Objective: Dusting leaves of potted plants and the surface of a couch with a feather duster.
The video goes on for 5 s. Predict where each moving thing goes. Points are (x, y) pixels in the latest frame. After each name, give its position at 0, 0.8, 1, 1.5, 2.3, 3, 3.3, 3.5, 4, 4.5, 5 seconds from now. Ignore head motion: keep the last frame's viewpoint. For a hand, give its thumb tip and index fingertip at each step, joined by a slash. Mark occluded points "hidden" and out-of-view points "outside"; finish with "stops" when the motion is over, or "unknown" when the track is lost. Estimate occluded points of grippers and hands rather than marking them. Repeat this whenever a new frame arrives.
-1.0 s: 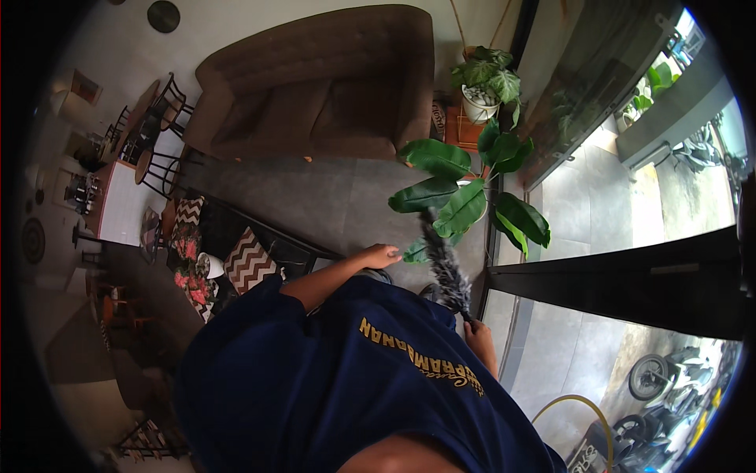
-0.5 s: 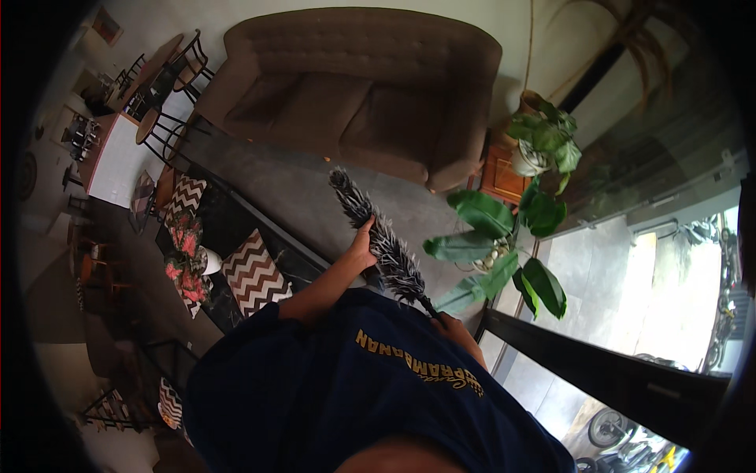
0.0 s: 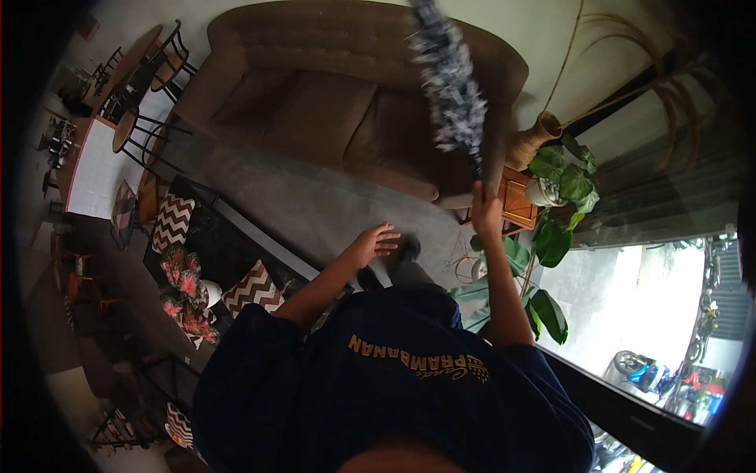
gray and black feather duster: (452, 95) (377, 87) (461, 143) (417, 58) (380, 130) (383, 141) (395, 139) (354, 134) (325, 119) (264, 109) (273, 101)
left hand: (386, 223)/(394, 228) (333, 162)/(339, 169) (330, 161)/(338, 168) (286, 154)/(293, 159) (302, 125)/(299, 116) unknown
right hand: (476, 191)/(478, 195) (443, 151)/(450, 158) (474, 201)/(480, 208) (395, 129)/(398, 140) (348, 168)/(342, 180) (322, 165)/(311, 172) (329, 144)/(318, 151) (294, 156)/(285, 159) (276, 151)/(267, 157) (260, 148)/(261, 151) (266, 142)/(270, 146)

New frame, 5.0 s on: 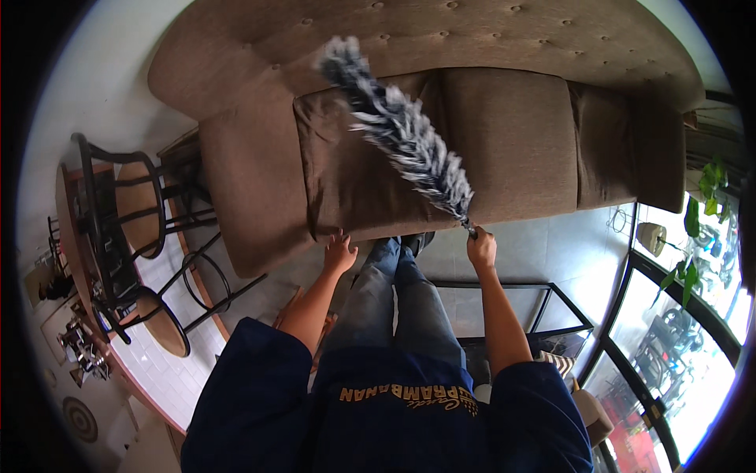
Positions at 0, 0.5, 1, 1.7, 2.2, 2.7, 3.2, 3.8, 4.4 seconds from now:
gray and black feather duster: (408, 142) (374, 143) (386, 197) (386, 246) (384, 283) (506, 251) (491, 290) (265, 205) (208, 250)
left hand: (357, 247)/(348, 234) (349, 243)/(339, 230) (353, 255)/(342, 243) (359, 283)/(358, 286) (351, 307)/(350, 299) (304, 281)/(309, 263) (250, 256)/(247, 243) (216, 270)/(213, 256) (179, 206)/(210, 197)
right hand: (472, 230)/(474, 228) (442, 198)/(450, 197) (461, 232)/(469, 232) (458, 285)/(467, 288) (466, 300)/(471, 298) (533, 287)/(536, 286) (451, 385)/(449, 402) (248, 259)/(254, 271) (204, 293)/(217, 314)

